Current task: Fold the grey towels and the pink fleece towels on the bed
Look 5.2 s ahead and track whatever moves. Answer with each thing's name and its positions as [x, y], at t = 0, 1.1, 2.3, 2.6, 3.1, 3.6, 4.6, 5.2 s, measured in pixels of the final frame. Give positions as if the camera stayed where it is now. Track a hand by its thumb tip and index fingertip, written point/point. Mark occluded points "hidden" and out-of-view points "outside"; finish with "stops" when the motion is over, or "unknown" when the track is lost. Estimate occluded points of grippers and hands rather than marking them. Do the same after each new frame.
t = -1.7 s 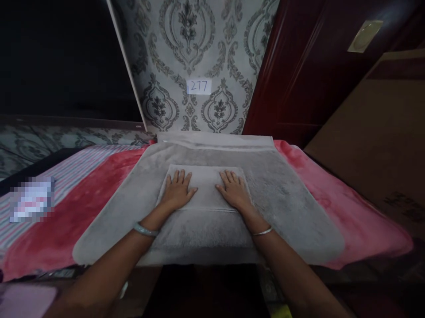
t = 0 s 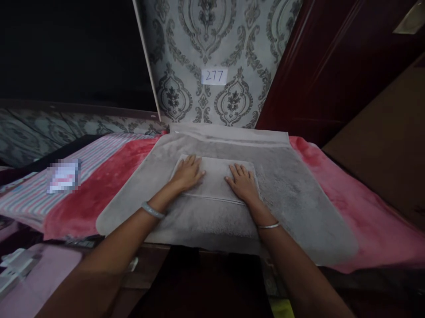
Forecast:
left hand: [201, 172]/[199, 161] [194, 179]/[193, 166] [179, 208]/[180, 188] [202, 218]/[201, 195] [193, 212]/[191, 196] [215, 177]/[215, 164] [208, 163]/[207, 154] [215, 167]/[211, 159]
right hand: [226, 177]/[230, 167] [231, 188]/[234, 175] [225, 206]/[224, 190] [235, 215]/[236, 196] [237, 212]/[236, 195] [224, 173]/[224, 162] [231, 161]/[230, 155] [229, 166]/[229, 161]

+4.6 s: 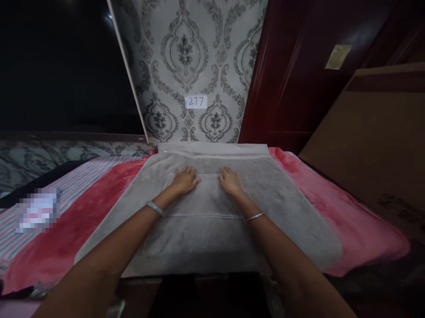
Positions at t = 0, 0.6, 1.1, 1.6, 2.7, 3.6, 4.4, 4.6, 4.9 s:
folded grey towel: [204, 210] [204, 210] [204, 210] [204, 210] [204, 210] [199, 212] [206, 201] [210, 202] [209, 202]
left hand: [198, 180]/[196, 172] [205, 183]/[201, 176] [183, 188]/[181, 180] [189, 210]/[191, 196] [169, 201]/[168, 203] [169, 205]/[168, 206] [183, 217]/[189, 219] [182, 229]/[189, 225] [183, 230]/[189, 219]
right hand: [219, 177]/[218, 171] [218, 182]/[218, 176] [218, 181]/[218, 176] [217, 195]/[217, 184] [218, 196]/[217, 185] [204, 180]/[202, 179] [247, 202]/[241, 198] [253, 211]/[249, 202] [243, 225]/[242, 208]

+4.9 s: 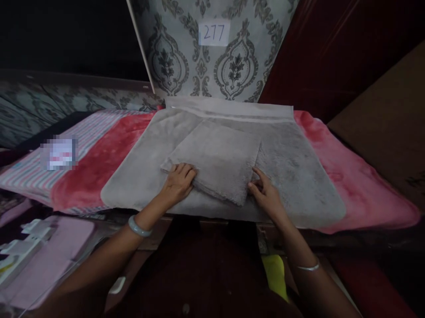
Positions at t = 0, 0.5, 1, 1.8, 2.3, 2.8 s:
left hand: [190, 182]/[196, 174] [191, 183]/[200, 174] [190, 182]/[195, 179] [189, 181]/[196, 180] [192, 179]/[202, 176] [216, 192]/[225, 191]
right hand: [248, 183]/[250, 169] [229, 193]/[223, 189] [230, 195]/[223, 192] [226, 199]/[218, 195] [251, 193]/[256, 182] [248, 196]/[229, 190]

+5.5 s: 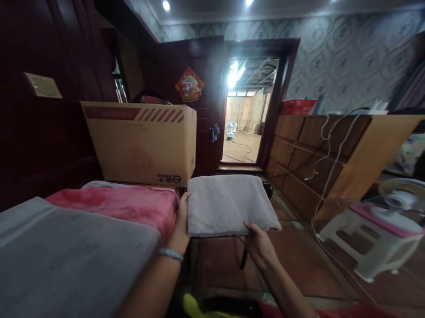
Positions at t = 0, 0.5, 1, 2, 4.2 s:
left hand: [195, 191]/[200, 189] [199, 188]/[203, 190] [210, 183]/[205, 182] [212, 181]/[208, 172] unknown
right hand: [245, 222]/[249, 207] [266, 214]/[261, 209] [260, 189]/[259, 189] [251, 181]/[251, 173] [115, 289]/[111, 274]

